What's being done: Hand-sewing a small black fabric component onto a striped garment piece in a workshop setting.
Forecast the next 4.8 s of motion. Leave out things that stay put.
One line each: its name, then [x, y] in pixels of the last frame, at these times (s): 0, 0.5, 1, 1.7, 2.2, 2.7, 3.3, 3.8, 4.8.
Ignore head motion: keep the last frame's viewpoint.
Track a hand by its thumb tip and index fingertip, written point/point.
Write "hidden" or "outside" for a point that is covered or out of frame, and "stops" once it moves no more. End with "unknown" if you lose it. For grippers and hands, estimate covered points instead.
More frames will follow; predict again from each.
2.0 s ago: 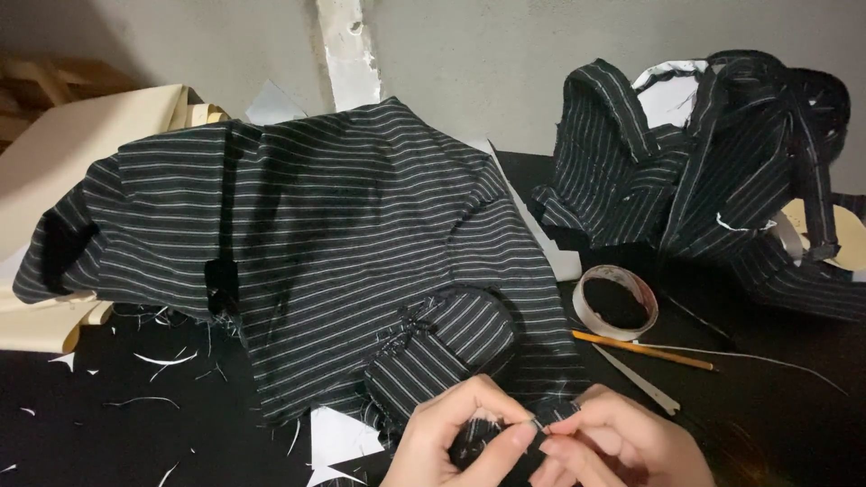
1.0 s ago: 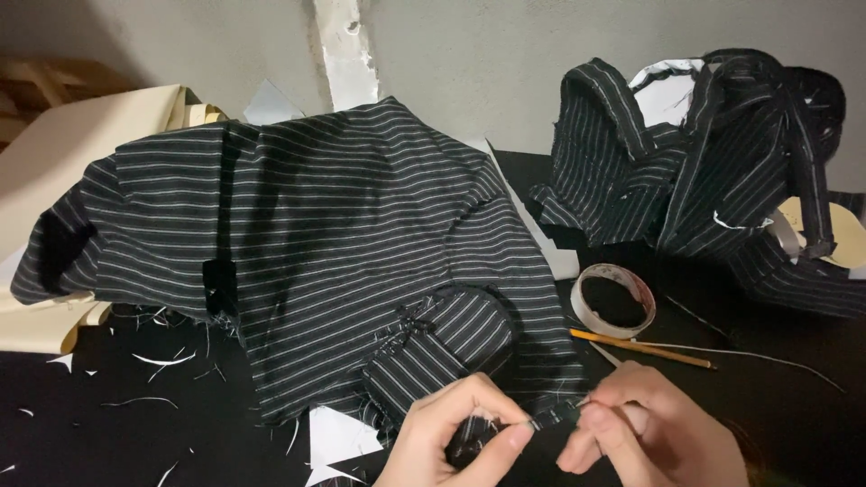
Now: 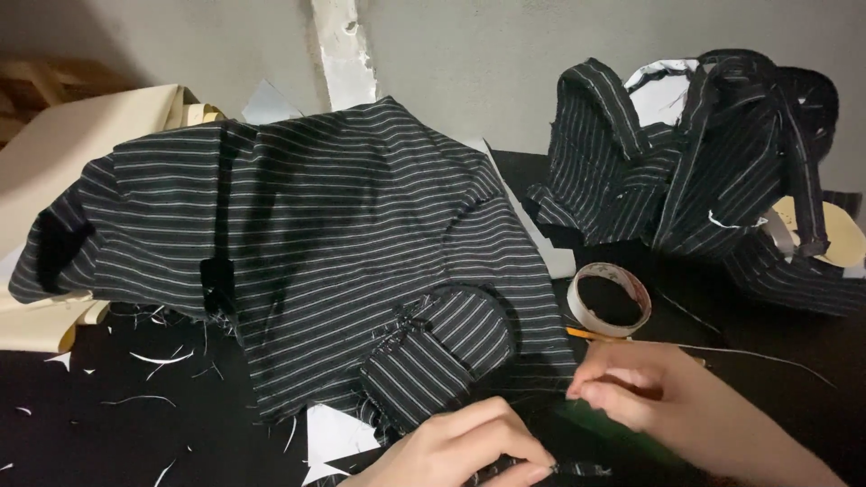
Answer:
narrow black pinstriped fabric strip: [549, 467] [508, 473] [546, 456] [542, 425] [547, 420] [567, 425] [554, 431] [546, 420] [549, 436]
left hand: [542, 473]/[547, 473] outside/[553, 484] [541, 464]/[543, 461] [541, 430]/[545, 423] [553, 449]/[547, 424] [557, 431]/[561, 405] [540, 449]/[546, 421] [553, 456]/[540, 417] [556, 469]/[552, 442]
right hand: [585, 387]/[574, 412] [669, 294]/[669, 286] [742, 255]/[742, 261] [663, 376]/[649, 377] [577, 436]/[563, 441] [601, 431]/[587, 436] [594, 431]/[580, 437] [590, 431]/[578, 441] [591, 435]/[573, 442]

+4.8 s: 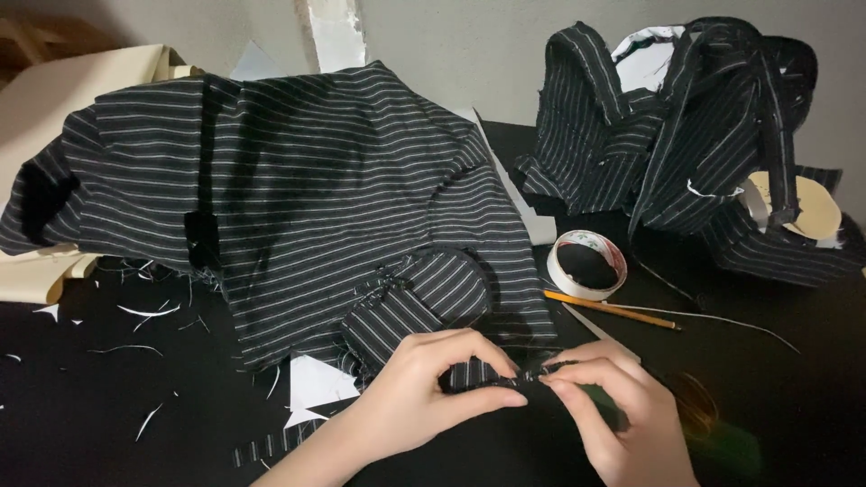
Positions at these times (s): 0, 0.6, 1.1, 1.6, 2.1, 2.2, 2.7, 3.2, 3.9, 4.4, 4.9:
left hand: [519, 404]/[517, 380] [513, 386]/[531, 376] [507, 389]/[518, 390] [521, 399]/[520, 381] [522, 403]/[522, 385] [521, 401]/[521, 386] [516, 389]/[519, 377] [516, 384]/[528, 376] [512, 394]/[519, 399] [517, 401]/[529, 395] [514, 387]/[525, 378]
right hand: [558, 382]/[542, 389] [547, 390]/[532, 397] [549, 390]/[537, 398] [551, 389]/[535, 394] [554, 388]/[540, 396] [553, 388]/[538, 395] [552, 389]/[536, 397] [550, 390]/[534, 397] [544, 404]/[547, 419] [540, 395]/[545, 420] [541, 418]/[527, 390]

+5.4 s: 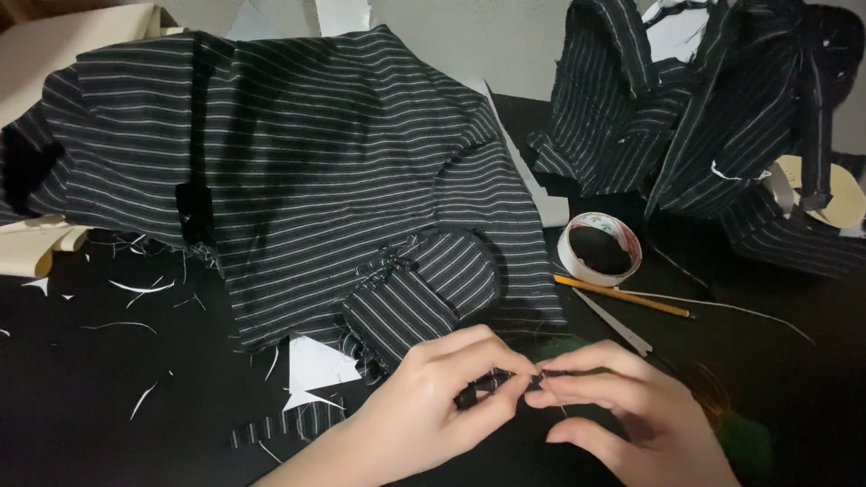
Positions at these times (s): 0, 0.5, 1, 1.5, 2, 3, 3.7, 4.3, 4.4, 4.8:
narrow black pinstriped fabric strip: [530, 381] [538, 386] [533, 382] [528, 376] [536, 392] [527, 361] [564, 435] [570, 456] stops
sewing needle with thread: [555, 396] [556, 389] [552, 388] [546, 384] [540, 379] [530, 346] hidden hidden hidden hidden
left hand: [528, 386]/[538, 380] [533, 390]/[542, 385] [524, 381]/[542, 381] [515, 381]/[531, 377] [513, 398]/[532, 390] [509, 374]/[525, 368] [554, 432]/[566, 430] [560, 449]/[570, 452] [563, 452]/[571, 457] [558, 448]/[570, 449]
right hand: [549, 432]/[539, 391] [571, 414]/[601, 406] [563, 404]/[538, 379] [566, 401]/[571, 387] [582, 389]/[579, 383] [597, 372]/[589, 380] [631, 310]/[623, 317] [672, 303]/[681, 298] [691, 298]/[701, 294] [726, 291]/[731, 287]

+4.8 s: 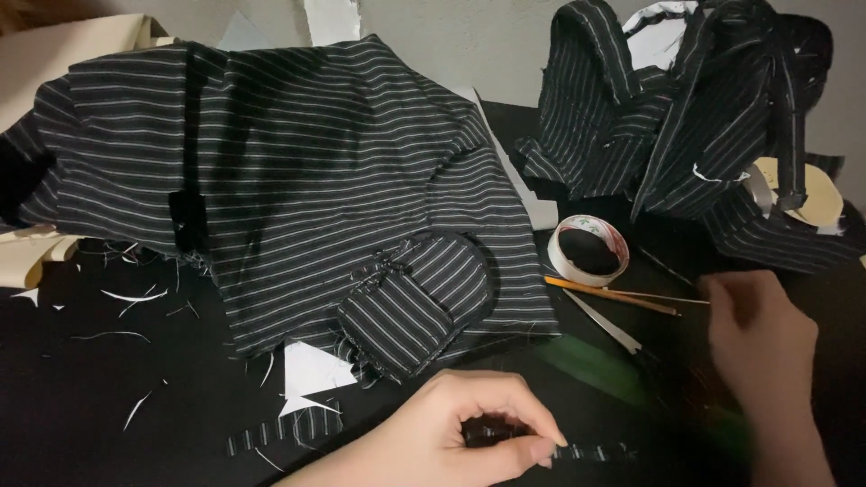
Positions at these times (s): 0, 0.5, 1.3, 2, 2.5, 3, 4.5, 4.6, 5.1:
narrow black pinstriped fabric strip: [560, 450] [528, 379] [530, 383] [528, 370] [538, 386] [543, 403] [558, 420] [559, 421] [563, 433]
sewing needle with thread: hidden hidden hidden [530, 367] [541, 375] [554, 384] hidden hidden hidden
left hand: [550, 445]/[561, 445] [517, 383]/[530, 378] [522, 382]/[533, 381] [516, 374]/[525, 373] [527, 393]/[537, 385] [530, 402]/[544, 396] [544, 422]/[554, 419] [547, 423]/[555, 419] [549, 429]/[560, 429]
right hand: [710, 289]/[714, 286] [574, 400]/[591, 420] [564, 397]/[586, 429] [542, 399]/[527, 391] [573, 440]/[564, 365] [559, 412]/[556, 416] [610, 331]/[602, 341] [631, 309]/[622, 325] [695, 282]/[688, 287]

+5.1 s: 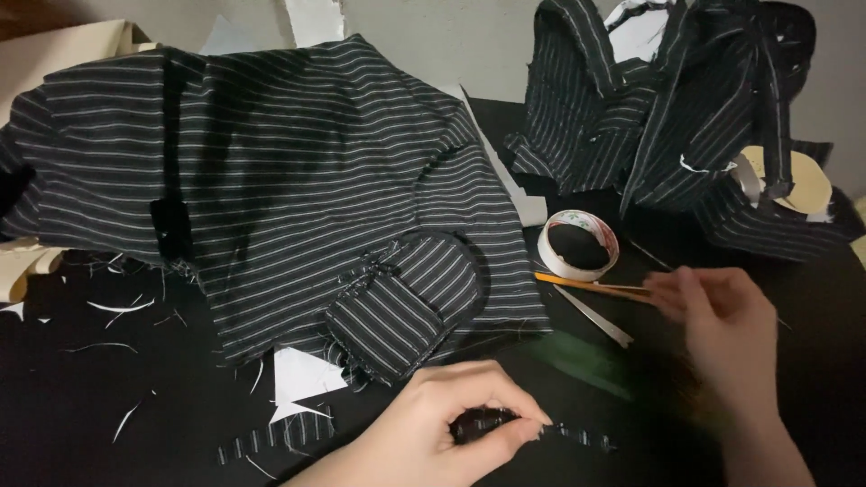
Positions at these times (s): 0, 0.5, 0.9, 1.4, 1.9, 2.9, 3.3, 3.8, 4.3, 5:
narrow black pinstriped fabric strip: [549, 429] [551, 434] [542, 412] [526, 380] [526, 378] [543, 397] [532, 391] [532, 387] [520, 377] [530, 401]
sewing needle with thread: hidden hidden hidden hidden hidden hidden [533, 373] [529, 375] [516, 362] [541, 397]
left hand: [536, 425]/[546, 425] [537, 434]/[547, 430] [528, 412]/[539, 411] [512, 382]/[524, 383] [513, 384]/[522, 380] [529, 404]/[535, 399] [520, 393]/[527, 387] [517, 394]/[528, 388] [500, 383]/[509, 375] [521, 403]/[526, 394]
right hand: [683, 273]/[677, 278] [728, 273]/[723, 275] [698, 278]/[694, 271] [551, 403]/[580, 427] [556, 394]/[582, 426] [528, 420]/[560, 410] [564, 390]/[538, 380] [559, 397]/[539, 391] [573, 383]/[568, 390] [549, 376]/[544, 399]

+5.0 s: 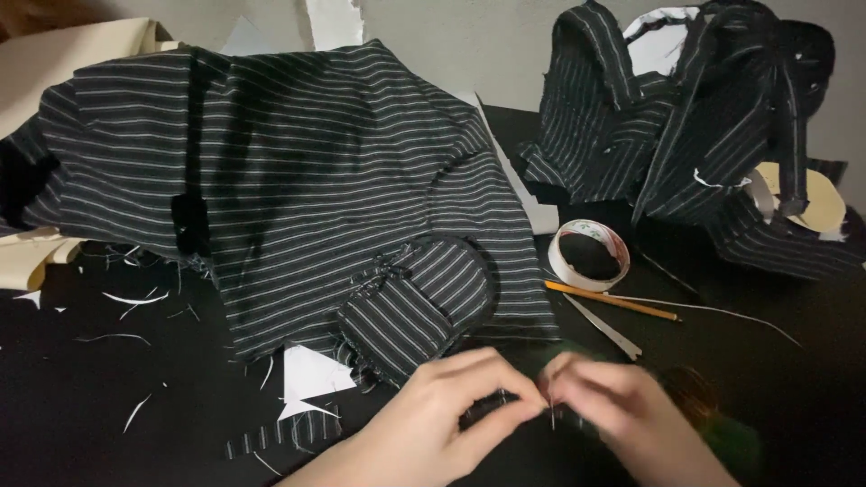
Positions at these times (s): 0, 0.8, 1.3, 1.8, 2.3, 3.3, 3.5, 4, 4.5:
narrow black pinstriped fabric strip: [545, 410] [559, 429] [550, 421] [533, 386] [533, 396] [535, 390] [532, 396] [541, 399] [540, 413]
sewing needle with thread: [552, 407] [680, 282] hidden hidden hidden hidden hidden hidden hidden
left hand: [536, 412]/[542, 403] [545, 425]/[549, 426] [537, 418]/[545, 419] [529, 396]/[537, 383] [533, 410]/[526, 394] [528, 409]/[526, 396] [535, 422]/[528, 387] [540, 427]/[535, 407] [532, 404]/[547, 396]
right hand: [561, 386]/[555, 409] [704, 290]/[701, 295] [743, 294]/[751, 293] [606, 407]/[602, 409] [563, 404]/[575, 432] [581, 407]/[572, 417] [565, 409]/[558, 417] [572, 408]/[566, 420] [566, 418]/[566, 424]

